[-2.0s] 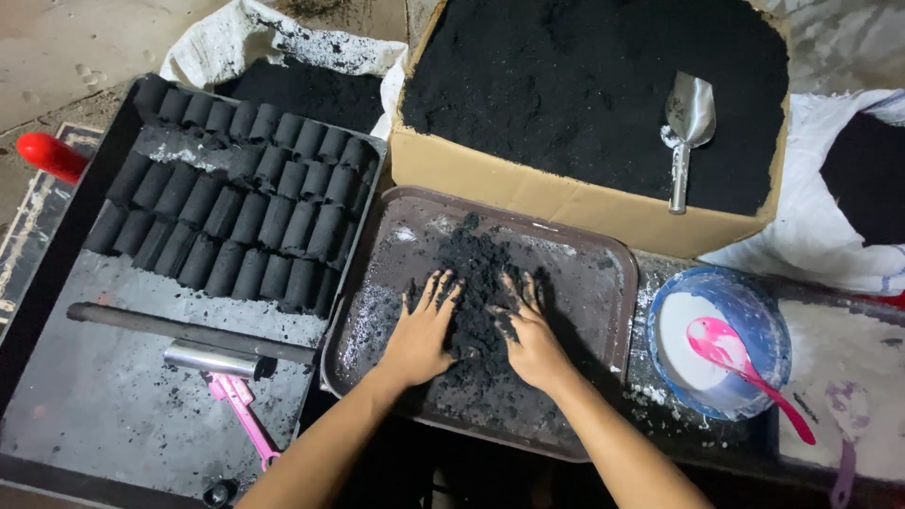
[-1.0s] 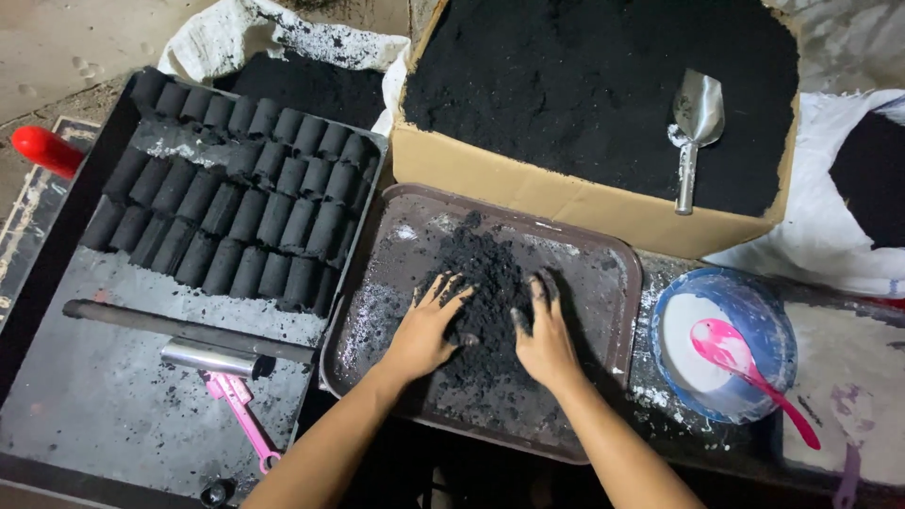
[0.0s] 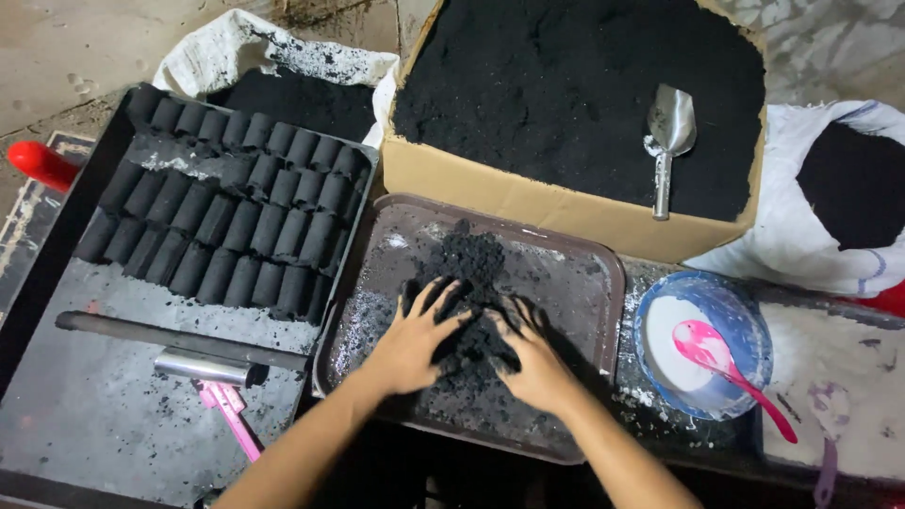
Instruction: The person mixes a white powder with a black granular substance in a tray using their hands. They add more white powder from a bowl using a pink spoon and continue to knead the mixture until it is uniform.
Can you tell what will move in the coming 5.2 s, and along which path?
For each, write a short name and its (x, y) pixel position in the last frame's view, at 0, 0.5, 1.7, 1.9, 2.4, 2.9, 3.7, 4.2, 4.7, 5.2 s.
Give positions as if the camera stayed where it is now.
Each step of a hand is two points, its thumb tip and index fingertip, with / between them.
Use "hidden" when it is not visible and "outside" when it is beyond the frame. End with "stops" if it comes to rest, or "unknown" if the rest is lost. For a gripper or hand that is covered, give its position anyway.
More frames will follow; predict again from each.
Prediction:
left hand: (437, 370)/(469, 313) (484, 331)/(457, 279) (455, 313)/(464, 270) (455, 301)/(464, 266) (464, 385)/(469, 298) (450, 312)/(467, 273) (460, 362)/(469, 291) (450, 300)/(460, 257) (461, 352)/(445, 286) (470, 293)/(478, 276)
right hand: (491, 362)/(491, 315) (484, 312)/(495, 292) (483, 316)/(463, 275) (482, 304)/(468, 271) (491, 373)/(480, 308) (495, 311)/(480, 269) (480, 356)/(476, 286) (485, 294)/(495, 256) (494, 341)/(514, 300) (478, 309)/(483, 276)

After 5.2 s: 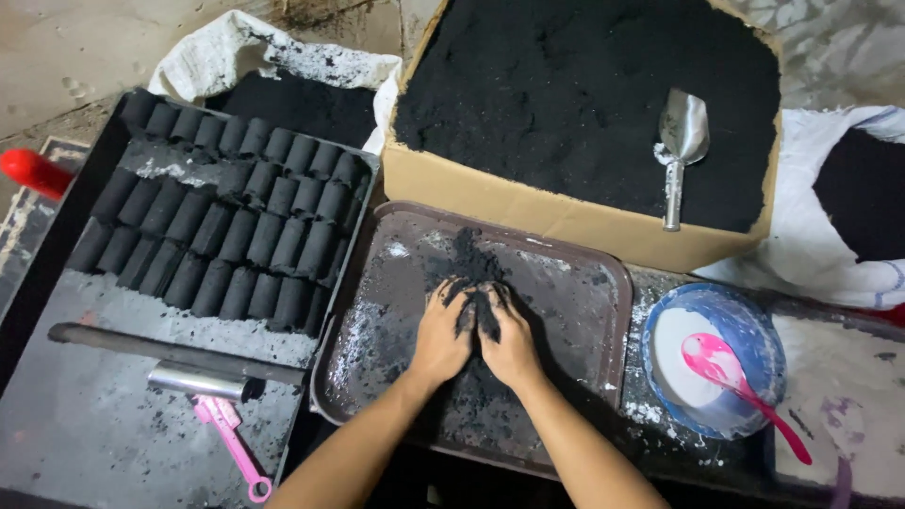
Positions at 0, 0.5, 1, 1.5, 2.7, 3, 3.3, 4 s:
left hand: (473, 308)/(481, 290) (451, 349)/(475, 301) (438, 328)/(461, 287) (457, 296)/(472, 284) (442, 265)/(451, 263) (446, 259)/(464, 272) (453, 279)/(458, 298) (462, 299)/(465, 274)
right hand: (480, 323)/(486, 289) (494, 351)/(490, 298) (503, 312)/(520, 281) (495, 322)/(500, 300) (521, 297)/(494, 298) (512, 297)/(495, 304) (499, 296)/(499, 316) (489, 320)/(495, 290)

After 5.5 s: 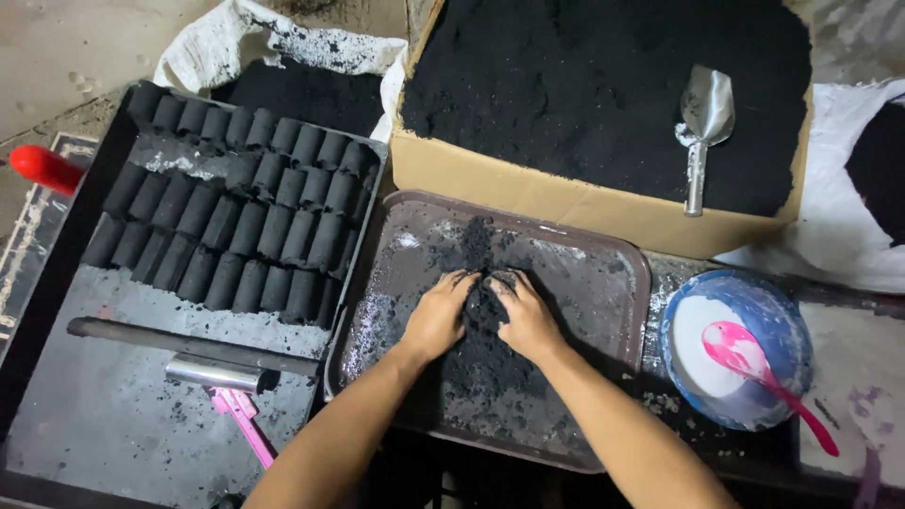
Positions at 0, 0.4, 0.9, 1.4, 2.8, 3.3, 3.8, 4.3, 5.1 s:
left hand: (463, 315)/(480, 277) (453, 333)/(476, 290) (459, 346)/(480, 295) (452, 363)/(479, 306) (459, 368)/(468, 300) (431, 293)/(441, 259) (439, 240)/(449, 205) (403, 218)/(415, 183) (404, 423)/(409, 328)
right hand: (501, 321)/(488, 280) (508, 337)/(498, 289) (501, 341)/(492, 297) (513, 355)/(498, 309) (503, 354)/(489, 295) (432, 426)/(429, 367) (400, 408)/(388, 354) (371, 347)/(370, 313) (536, 454)/(543, 379)

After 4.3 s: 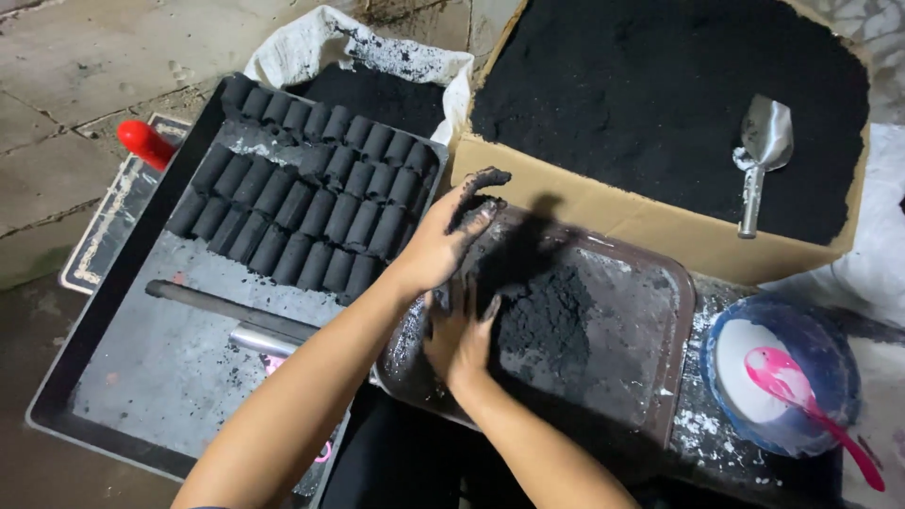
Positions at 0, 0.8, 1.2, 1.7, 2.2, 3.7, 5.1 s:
black charcoal mixture: (537, 308) (530, 303) (526, 304) (520, 297) (541, 292) (544, 291) (534, 317)
left hand: (494, 203)/(505, 174) (452, 407)/(465, 316) (471, 392)/(486, 315) (478, 403)/(481, 321) (534, 336)/(487, 284) (542, 248)/(541, 242) (508, 327)/(533, 286)
right hand: (425, 332)/(426, 300) (574, 455)/(589, 380) (535, 369)/(544, 311) (516, 363)/(514, 306) (578, 335)/(623, 312) (559, 271)/(557, 252) (554, 334)/(546, 291)

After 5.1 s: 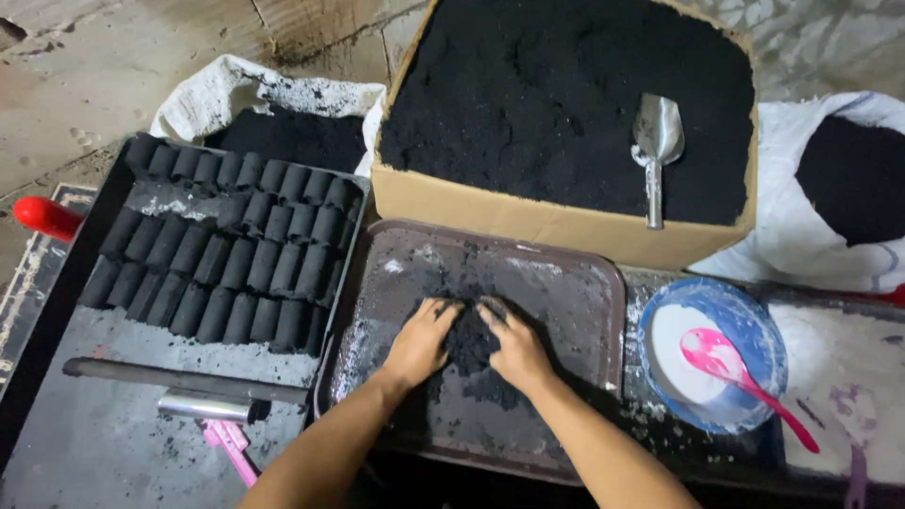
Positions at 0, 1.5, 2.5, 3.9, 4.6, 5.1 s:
left hand: (444, 351)/(461, 307) (454, 371)/(457, 313) (458, 350)/(456, 312) (438, 307)/(433, 291) (437, 332)/(445, 316) (456, 367)/(435, 309)
right hand: (494, 349)/(478, 309) (480, 339)/(480, 310) (489, 345)/(500, 312) (481, 323)/(501, 314) (473, 347)/(473, 322) (489, 341)/(477, 311)

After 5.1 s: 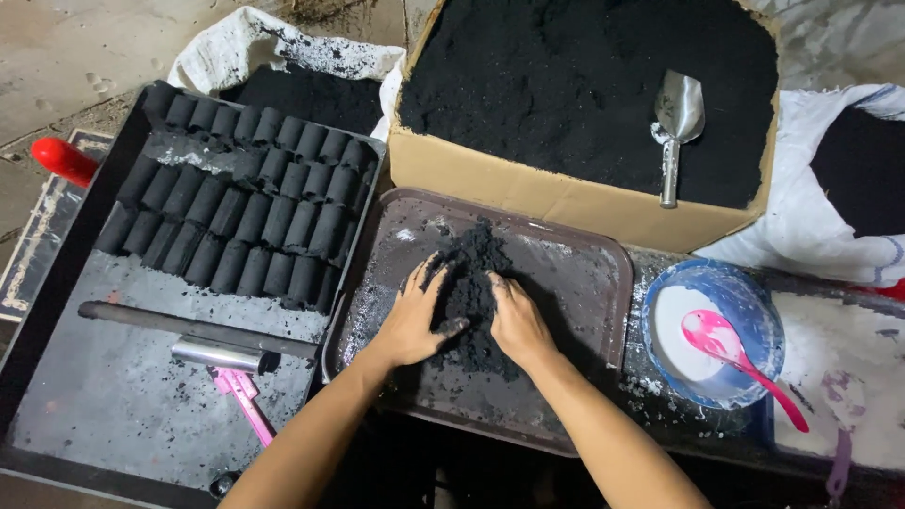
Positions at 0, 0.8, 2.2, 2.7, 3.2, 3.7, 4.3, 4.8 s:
left hand: (469, 322)/(451, 268) (457, 353)/(455, 263) (464, 313)/(446, 267) (466, 323)/(455, 269) (453, 319)/(456, 262) (432, 311)/(445, 254) (468, 345)/(436, 269) (473, 309)/(453, 264)
right hand: (499, 304)/(489, 274) (472, 266)/(474, 229) (485, 336)/(529, 284) (482, 351)/(514, 280) (492, 306)/(477, 264) (501, 292)/(491, 245) (496, 342)/(504, 279) (470, 295)/(476, 257)

